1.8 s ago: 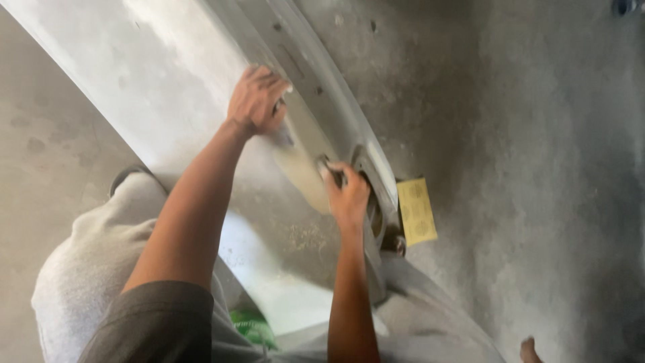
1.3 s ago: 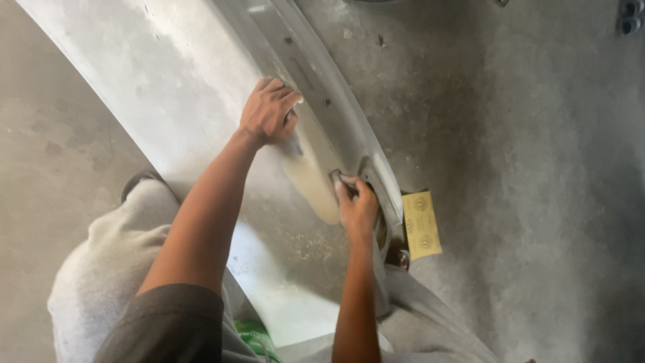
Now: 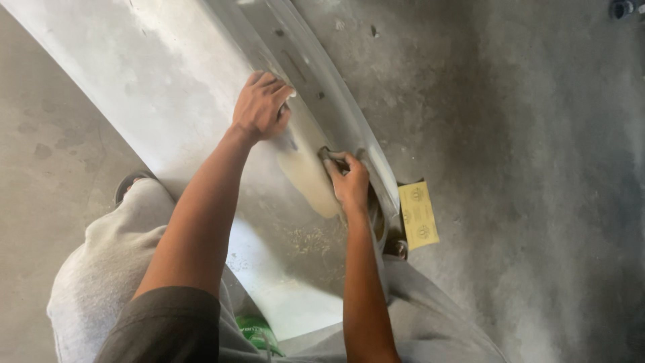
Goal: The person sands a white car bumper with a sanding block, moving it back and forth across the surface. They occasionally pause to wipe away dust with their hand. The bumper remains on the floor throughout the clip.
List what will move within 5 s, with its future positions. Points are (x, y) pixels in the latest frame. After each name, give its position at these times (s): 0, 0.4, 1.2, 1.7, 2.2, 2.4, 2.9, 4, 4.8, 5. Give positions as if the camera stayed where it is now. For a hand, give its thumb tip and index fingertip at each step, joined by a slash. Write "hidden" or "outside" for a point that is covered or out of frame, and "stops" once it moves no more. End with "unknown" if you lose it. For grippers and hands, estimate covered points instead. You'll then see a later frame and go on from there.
small dark sanding block: (333, 163) (347, 162) (323, 151) (331, 151) (329, 139) (316, 135) (319, 141) (308, 127) (331, 149) (324, 143)
left hand: (285, 111)/(291, 94) (288, 99)/(296, 78) (282, 111)/(287, 91) (280, 106)/(284, 90) (278, 106)/(282, 90) (278, 107)/(283, 89) (278, 105)/(283, 86) (273, 105)/(282, 81) (276, 105)/(283, 86) (279, 108)/(285, 88)
right hand: (329, 171)/(334, 166) (336, 157)/(344, 152) (320, 147)/(325, 142) (322, 143)/(331, 139) (318, 136)/(327, 135) (314, 138)/(321, 134) (311, 134)/(319, 130) (306, 122)/(312, 115) (323, 144)/(330, 138) (322, 151)/(326, 143)

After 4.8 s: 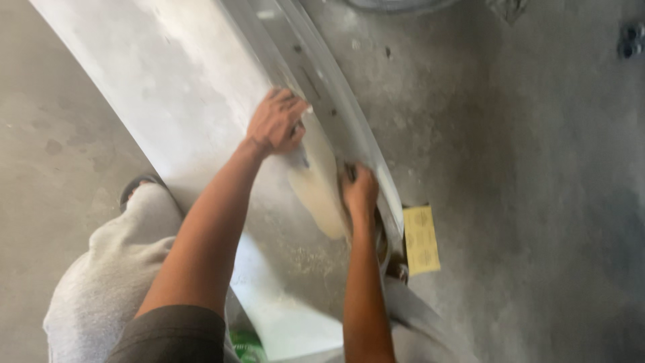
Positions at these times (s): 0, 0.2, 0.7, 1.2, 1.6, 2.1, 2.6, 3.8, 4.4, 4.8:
small dark sanding block: (348, 173) (341, 167) (340, 175) (350, 200) (347, 198) (341, 204) (342, 216) (342, 198) (433, 232) (486, 299)
left hand: (298, 127)/(307, 110) (300, 130)/(309, 112) (302, 133)/(310, 114) (303, 135)/(312, 117) (303, 138)/(313, 122) (301, 141)/(311, 124) (300, 140)/(310, 124) (304, 141)/(312, 124) (295, 132)/(303, 121) (348, 287)/(356, 257)
right hand: (340, 168)/(347, 163) (338, 175)/(343, 167) (339, 173)/(346, 165) (348, 193)/(356, 189) (343, 206)/(348, 197) (341, 210)/(346, 197) (342, 211)/(346, 199) (343, 207)/(346, 197) (430, 230)/(432, 216) (486, 306)/(486, 290)

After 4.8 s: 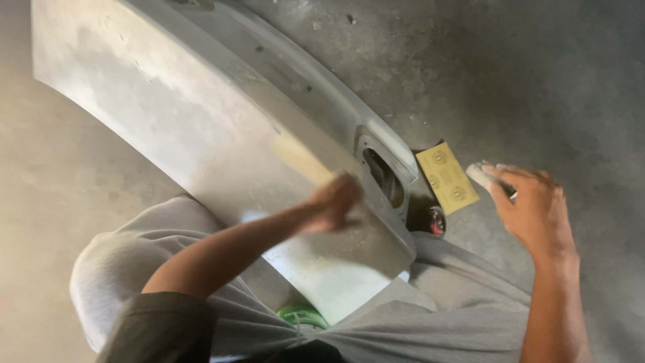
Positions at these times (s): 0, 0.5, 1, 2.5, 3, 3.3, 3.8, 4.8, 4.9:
small dark sanding block: (491, 179) (520, 200) (500, 204) (432, 244) (439, 244) stops
left hand: (362, 224)/(363, 195) (294, 146)/(290, 127) (290, 155)/(295, 136) (275, 164)/(306, 156) (277, 162)/(305, 157) (282, 163)/(310, 160) (290, 164)/(306, 161) (304, 166)/(314, 169) (301, 163)/(312, 167)
right hand: (492, 186)/(489, 172) (520, 206)/(523, 190) (498, 209)/(503, 196) (424, 252)/(418, 236) (420, 251)/(414, 235) (419, 250)/(411, 234) stops

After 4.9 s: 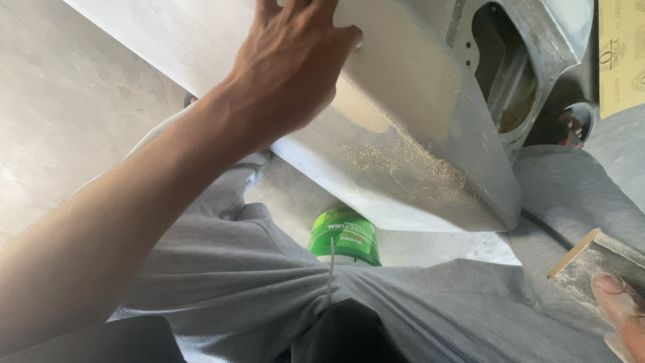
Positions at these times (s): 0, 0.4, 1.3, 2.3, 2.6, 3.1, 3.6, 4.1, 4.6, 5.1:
small dark sanding block: (602, 275) (600, 277) (599, 278) (600, 278) (598, 246) (458, 50) outside outside stops
left hand: (328, 49)/(351, 53) (325, 35)/(334, 33) (329, 27)/(336, 26) (325, 32)/(340, 43) (317, 32)/(348, 31) outside outside outside outside outside
right hand: (546, 259)/(539, 226) (547, 260)/(540, 225) (546, 259)/(540, 223) (550, 263)/(543, 224) (553, 259)/(544, 213) (443, 60)/(445, 4) (410, 8)/outside (398, 8)/outside (396, 7)/outside (396, 10)/outside

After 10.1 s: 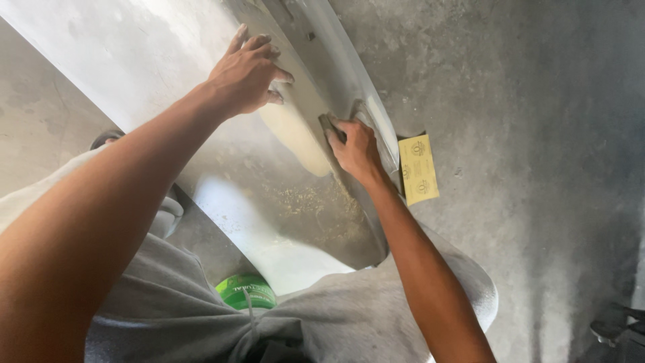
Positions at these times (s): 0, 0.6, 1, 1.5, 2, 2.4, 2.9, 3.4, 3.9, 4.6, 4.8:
small dark sanding block: (333, 130) (325, 128) (331, 132) (329, 130) (329, 128) (327, 125) (323, 127) (323, 125) (318, 122) (311, 122) (322, 128)
left hand: (283, 106)/(293, 81) (283, 108)/(293, 82) (281, 108)/(291, 82) (281, 108)/(291, 82) (281, 107)/(291, 83) (281, 106)/(291, 82) (281, 106)/(291, 83) (280, 107)/(291, 82) (281, 106)/(291, 82) (275, 109)/(284, 85) (271, 109)/(281, 87)
right hand: (324, 131)/(327, 116) (322, 132)/(324, 115) (325, 134)/(327, 118) (326, 136)/(328, 122) (322, 126)/(322, 114) (322, 130)/(323, 119) (320, 129)/(321, 114) (323, 134)/(323, 117) (319, 126)/(321, 109) (319, 129)/(317, 119) (315, 130)/(314, 119)

